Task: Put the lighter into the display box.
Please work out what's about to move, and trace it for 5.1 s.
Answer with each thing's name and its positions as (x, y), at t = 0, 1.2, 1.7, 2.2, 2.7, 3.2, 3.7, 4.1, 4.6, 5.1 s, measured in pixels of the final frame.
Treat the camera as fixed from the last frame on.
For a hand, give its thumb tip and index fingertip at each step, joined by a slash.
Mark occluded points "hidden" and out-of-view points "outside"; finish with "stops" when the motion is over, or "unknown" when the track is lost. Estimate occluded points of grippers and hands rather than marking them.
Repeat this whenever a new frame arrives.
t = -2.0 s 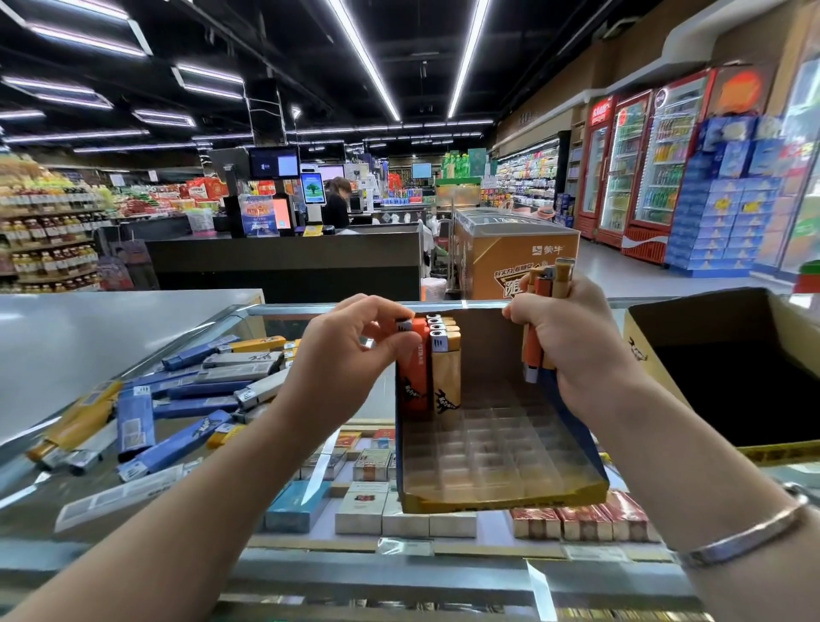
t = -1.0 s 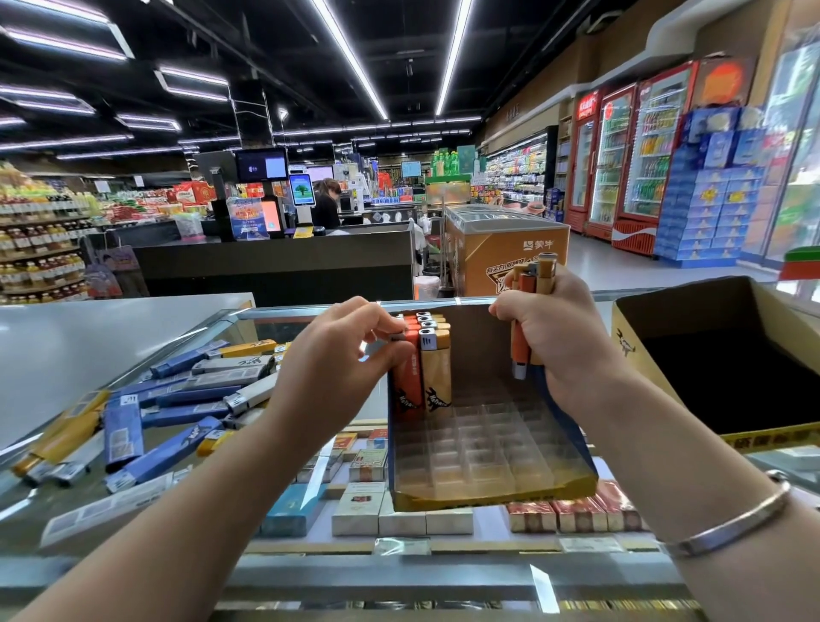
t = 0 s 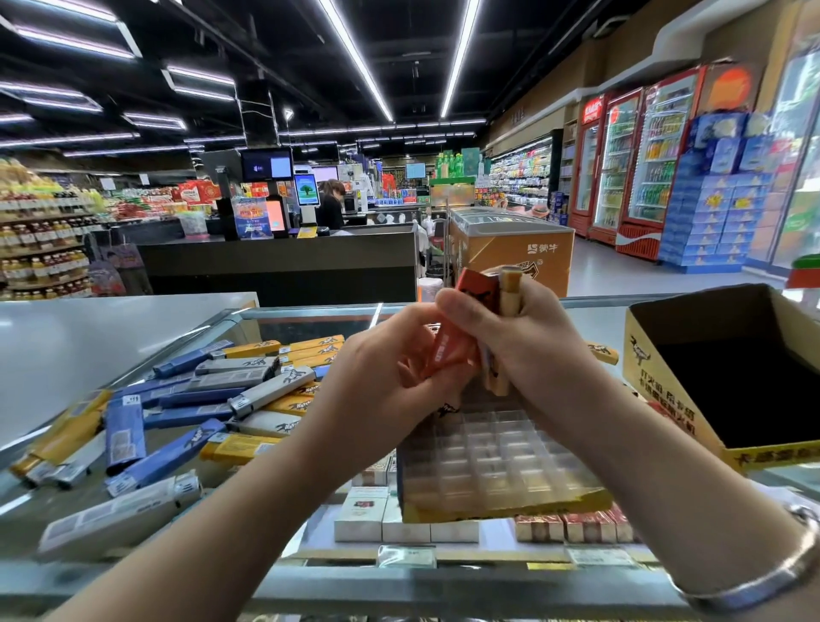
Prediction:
cardboard lighter display box with slotted tray: (497, 433) (496, 418) (490, 415) (492, 421) (489, 417) (499, 410) (490, 417) (488, 418) (483, 416) (478, 415)
red lighter: (461, 321) (414, 380) (411, 378) (413, 389) stops
gold lighter: (489, 346) (540, 320) (540, 321) (470, 344) (417, 319) (430, 361) (450, 374) (440, 379) stops
gold lighter: (506, 331) (560, 308) (560, 308) (507, 333) (540, 308) (535, 329) (531, 333) (528, 335) (524, 338) (523, 340)
left hand: (474, 371)/(468, 326) (427, 358)/(428, 329) (422, 364)/(434, 338) (459, 351)/(449, 311) (432, 339)/(414, 337) (455, 356)/(451, 333) (446, 358)/(434, 333) (440, 367)/(435, 339) (427, 356)/(436, 334) (431, 353)/(439, 333)
right hand: (441, 298)/(448, 310) (514, 248)/(517, 286) (510, 253)/(514, 289) (463, 291)/(434, 300) (496, 248)/(473, 278) (508, 262)/(490, 304) (498, 266)/(488, 313) (494, 269)/(485, 314) (489, 272)/(481, 315) (488, 273)/(499, 328)

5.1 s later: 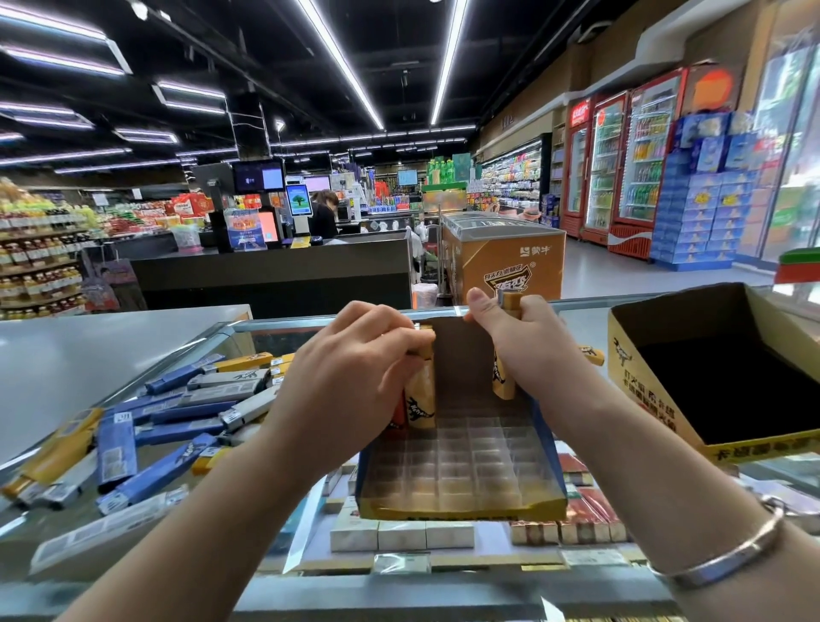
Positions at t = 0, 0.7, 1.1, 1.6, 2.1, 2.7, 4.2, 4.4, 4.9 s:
cardboard lighter display box with slotted tray: (464, 421) (455, 422) (448, 429) (448, 429) (459, 418) (471, 414) (450, 412) (456, 400) (453, 394)
gold lighter: (506, 345) (510, 316) (459, 344) (385, 310) (342, 290) (391, 361) (416, 389) (417, 379) (417, 374)
gold lighter: hidden hidden hidden hidden hidden hidden (540, 341) (546, 340) (544, 304)
left hand: (416, 361)/(424, 341) (430, 345)/(421, 311) (472, 407)/(464, 315) (399, 343)/(393, 300) (373, 313)/(365, 290) (416, 382)/(416, 316) (432, 391)/(429, 346) (430, 388)/(424, 337) (430, 384)/(424, 332)
right hand: (470, 281)/(483, 334) (519, 239)/(468, 285) (471, 261)/(402, 294) (468, 285)/(456, 290) (511, 351)/(466, 310) (519, 344)/(479, 306) (548, 297)/(543, 282) (563, 340)/(560, 342) (546, 326)/(547, 320)

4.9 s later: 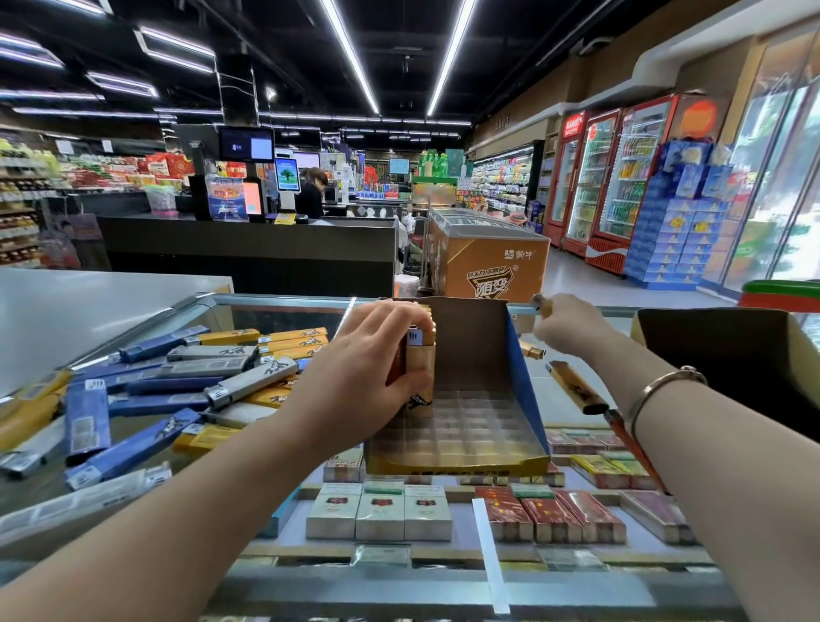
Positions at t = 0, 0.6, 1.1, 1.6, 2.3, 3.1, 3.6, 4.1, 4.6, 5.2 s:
cardboard lighter display box with slotted tray: (461, 390) (459, 389) (449, 391) (443, 392) (438, 392) (484, 400) stops
gold lighter: (420, 365) (419, 366) (410, 363) (404, 364) (403, 364) (444, 373) (446, 382) stops
gold lighter: (577, 387) (577, 387) (577, 387) (635, 402) (554, 369) (501, 300) (508, 297) (507, 316) (501, 320) (459, 328)
gold lighter: (530, 349) (543, 355) (555, 362) (589, 373) (550, 353) (517, 319) (526, 319) (523, 330) (518, 336) (483, 328)
gold lighter: (545, 308) (517, 312) hidden hidden (551, 344) (545, 300) (557, 293) (547, 310) (540, 314) (501, 312)
red lighter: (635, 449) (635, 449) (635, 449) (635, 449) (579, 415) (462, 353) (432, 317) (411, 370) (411, 378) (412, 384)
left hand: (431, 377)/(432, 324) (434, 376)/(435, 324) (425, 372)/(417, 327) (420, 374)/(405, 330) (420, 376)/(411, 329) (490, 324)/(492, 308) (445, 301)/(448, 296) (416, 356)/(424, 329) (420, 355)/(424, 347) (425, 294)/(431, 290)
right hand: (542, 329)/(543, 324) (508, 331)/(514, 318) (563, 392)/(569, 382) (589, 399)/(600, 383) (529, 394)/(546, 369) (472, 300)/(475, 296) (481, 295)/(479, 299) (479, 310)/(499, 305) (475, 316)/(494, 310) (435, 344)/(448, 334)

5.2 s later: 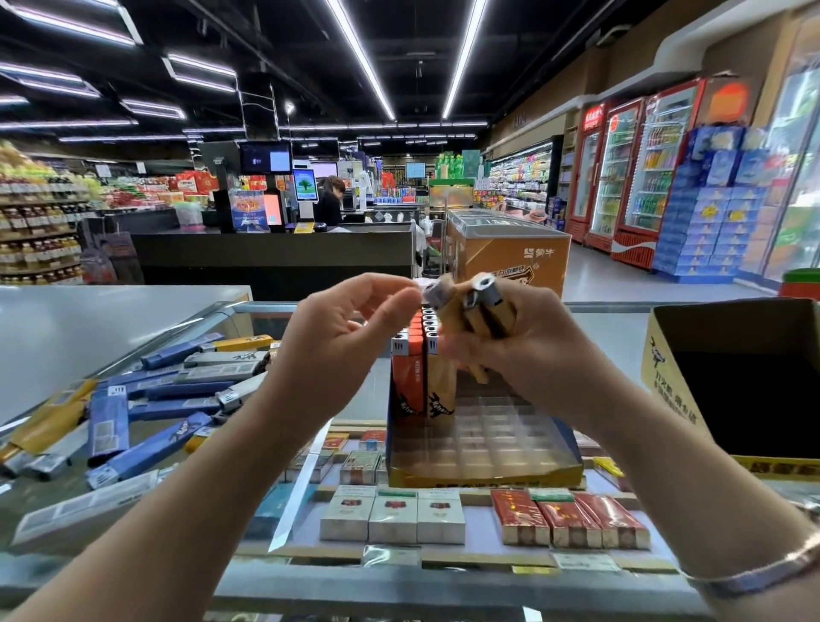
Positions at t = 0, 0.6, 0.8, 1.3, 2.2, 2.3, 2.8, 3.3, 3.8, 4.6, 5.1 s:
gold lighter: (455, 327) (437, 347) (442, 371) (437, 376) (442, 391) (443, 390) (443, 391) (443, 391) hidden hidden hidden
gold lighter: (479, 326) (516, 319) (553, 328) (531, 334) (513, 339) (515, 336) (496, 334) (450, 318) (442, 387) (445, 400) (444, 402)
gold lighter: (496, 309) (536, 287) (572, 290) (543, 302) (543, 308) (546, 308) (538, 317) (514, 332) (557, 316) (526, 310) (464, 343)
left hand: (417, 294)/(426, 289) (422, 311)/(431, 288) (446, 341)/(461, 313) (449, 340)/(457, 310) (457, 363)/(471, 342) (466, 363)/(473, 338) (500, 380)/(486, 339) (463, 312)/(458, 296) (460, 344)/(453, 332) (466, 333)/(462, 333) (490, 354)/(482, 319)
right hand: (432, 344)/(445, 334) (473, 289)/(476, 294) (515, 291)/(525, 296) (492, 304)/(503, 307) (484, 286)/(478, 308) (490, 275)/(477, 325) (499, 278)/(480, 280) (480, 280)/(452, 317) (529, 265)/(510, 287) (471, 292)/(476, 320) (430, 360)/(435, 349)

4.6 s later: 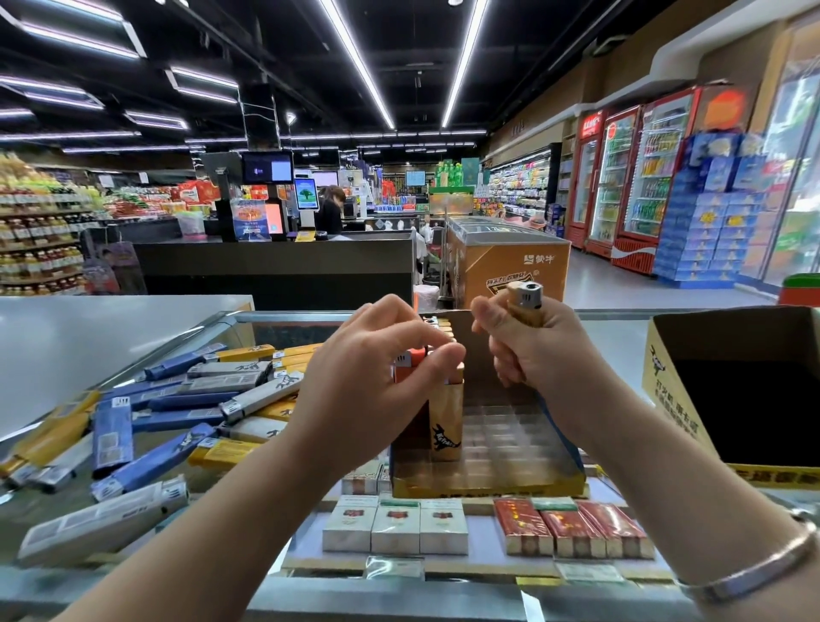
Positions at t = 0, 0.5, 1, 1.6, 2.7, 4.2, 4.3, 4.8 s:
cardboard lighter display box with slotted tray: (486, 409) (486, 409) (486, 411) (485, 409) (447, 408) (401, 396) stops
gold lighter: (525, 321) (464, 353) (447, 342) (441, 404) (406, 422) (371, 403) stops
left hand: (466, 344)/(462, 343) (490, 365)/(482, 330) (408, 314)/(440, 307) (424, 364)/(463, 343) (451, 391)/(449, 349) (401, 351)/(390, 351) (401, 351)/(392, 350) (405, 351)/(398, 348)
right hand: (471, 303)/(476, 330) (431, 370)/(436, 360) (436, 396)/(438, 301) (479, 381)/(490, 294) (499, 361)/(477, 295) (457, 356)/(477, 367) (459, 362)/(481, 368) (460, 371)/(446, 344)

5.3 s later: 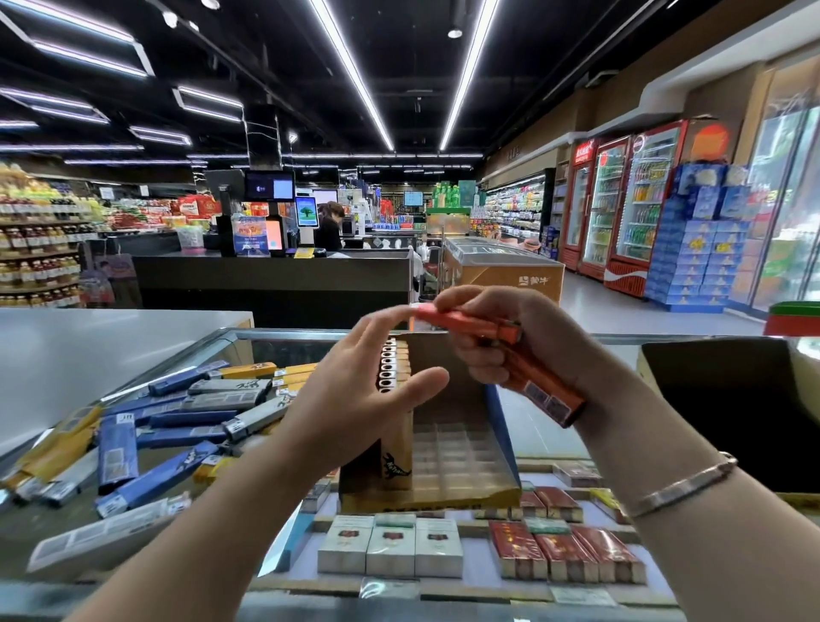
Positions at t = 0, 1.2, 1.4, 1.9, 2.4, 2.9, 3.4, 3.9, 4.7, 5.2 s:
cardboard lighter display box with slotted tray: (430, 426) (427, 427) (427, 427) (427, 427) (427, 427) (427, 427) (435, 424) (449, 422) (463, 420) (464, 419)
red lighter: (466, 323) (363, 351) (360, 375) (360, 415) (360, 422) (360, 422) (360, 422) hidden hidden hidden
red lighter: (538, 385) (517, 390) (509, 404) (508, 410) (454, 352) (383, 338) (354, 343) (365, 382) (392, 412) (393, 421)
left hand: (446, 376)/(428, 305) (373, 339)/(388, 287) (369, 351)/(382, 321) (374, 402)/(367, 384) (415, 349)/(409, 342) (418, 350)/(412, 333) (374, 332)/(386, 309) (388, 366)/(384, 334) (403, 390)/(397, 370) (412, 401)/(398, 386)
right hand: (458, 317)/(434, 311) (449, 317)/(442, 311) (437, 330)/(428, 332) (437, 334)/(426, 339) (479, 347)/(469, 291) (399, 350)/(405, 311) (469, 374)/(444, 334) (491, 363)/(463, 340) (500, 360)/(474, 338) (502, 360)/(474, 341)

